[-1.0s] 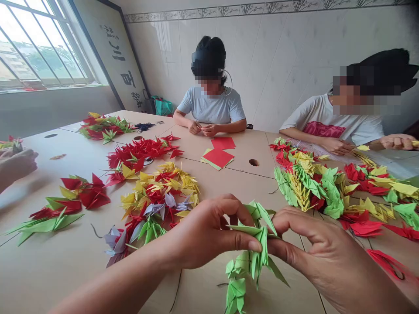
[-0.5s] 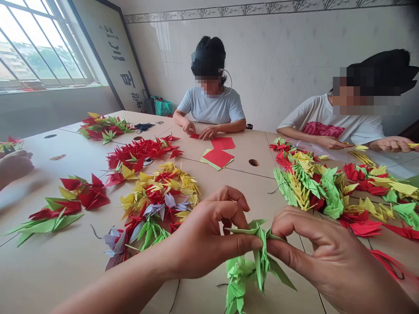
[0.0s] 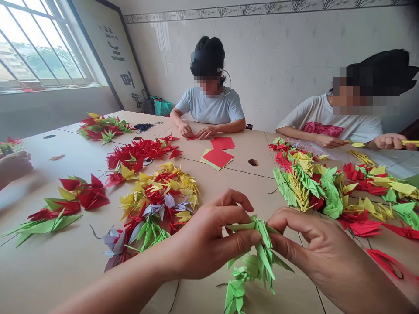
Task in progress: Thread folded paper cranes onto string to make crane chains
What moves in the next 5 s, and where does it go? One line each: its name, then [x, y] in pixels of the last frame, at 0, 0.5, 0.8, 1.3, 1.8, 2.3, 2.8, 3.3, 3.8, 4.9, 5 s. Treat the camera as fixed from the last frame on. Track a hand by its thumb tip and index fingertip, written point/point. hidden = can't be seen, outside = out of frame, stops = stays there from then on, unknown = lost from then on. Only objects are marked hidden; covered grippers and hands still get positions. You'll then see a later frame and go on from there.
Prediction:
green paper crane chain: [252, 258] [252, 257] [252, 258] [253, 258] [254, 256] [248, 243] [244, 233] [246, 241] [242, 238] [251, 246] [251, 246]
left hand: [262, 240]/[249, 247] [260, 231]/[255, 238] [264, 243]/[259, 244] [266, 235]/[268, 248] [263, 224]/[257, 250] [241, 195]/[251, 215] [233, 187]/[239, 205] [234, 192]/[231, 184] [273, 249]/[250, 228] [267, 236]/[246, 233] [266, 237]/[244, 232]
right hand: [261, 236]/[271, 251] [260, 233]/[270, 246] [260, 235]/[278, 250] [261, 235]/[272, 253] [263, 228]/[275, 252] [277, 214]/[274, 217] [265, 227]/[262, 222] [265, 215]/[267, 224] [259, 212]/[261, 224] [257, 227]/[265, 238] [258, 228]/[266, 239]

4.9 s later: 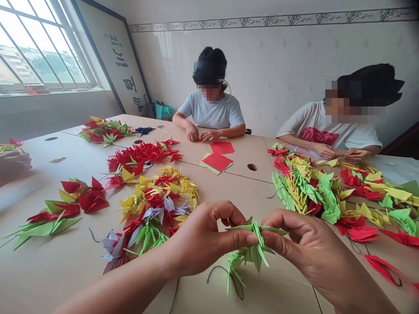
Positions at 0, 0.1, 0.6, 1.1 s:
green paper crane chain: [249, 249] [249, 249] [245, 246] [244, 241]
left hand: [264, 240]/[244, 236] [263, 241]/[243, 236] [255, 222]/[242, 232] [244, 206]/[236, 222]
right hand: [255, 231]/[263, 242] [256, 231]/[264, 243] [261, 225]/[265, 242] [267, 220]/[270, 236]

